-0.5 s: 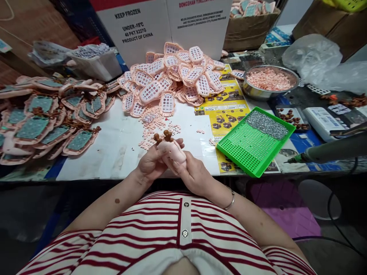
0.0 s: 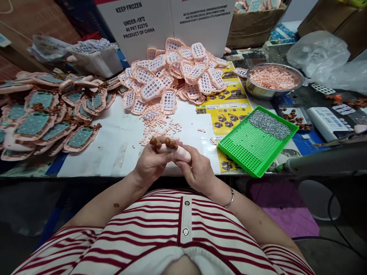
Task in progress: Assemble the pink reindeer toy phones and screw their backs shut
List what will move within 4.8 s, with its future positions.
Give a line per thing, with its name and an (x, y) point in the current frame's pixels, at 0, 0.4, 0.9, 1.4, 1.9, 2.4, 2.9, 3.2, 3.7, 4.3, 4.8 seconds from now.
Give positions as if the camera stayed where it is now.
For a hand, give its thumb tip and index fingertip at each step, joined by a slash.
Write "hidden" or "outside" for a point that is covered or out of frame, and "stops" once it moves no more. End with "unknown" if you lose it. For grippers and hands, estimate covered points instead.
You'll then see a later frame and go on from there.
pink reindeer toy phone: (172, 150) (182, 152) (188, 146) (156, 139) (163, 141) (171, 140) (201, 167) (203, 166) stops
grey electric screwdriver: (330, 159) (330, 159) (330, 159) (330, 159) (330, 159) (330, 159) outside (340, 127) (303, 110) (258, 118) (267, 124)
left hand: (175, 153)/(168, 142) (176, 151)/(179, 141) (184, 154)/(183, 141) (141, 126)/(157, 126) (155, 135)/(167, 132) (157, 125)/(173, 127) (206, 159)/(209, 155) (210, 158)/(210, 155) (212, 158)/(212, 156) (214, 162)/(213, 156) (214, 161)/(214, 155)
right hand: (176, 161)/(176, 146) (184, 160)/(182, 144) (189, 150)/(189, 140) (159, 160)/(168, 137) (164, 155)/(173, 135) (165, 153)/(171, 134) outside/(325, 138) (299, 126)/(292, 123) (257, 124)/(252, 120) (273, 135)/(257, 124) (225, 144)/(221, 134)

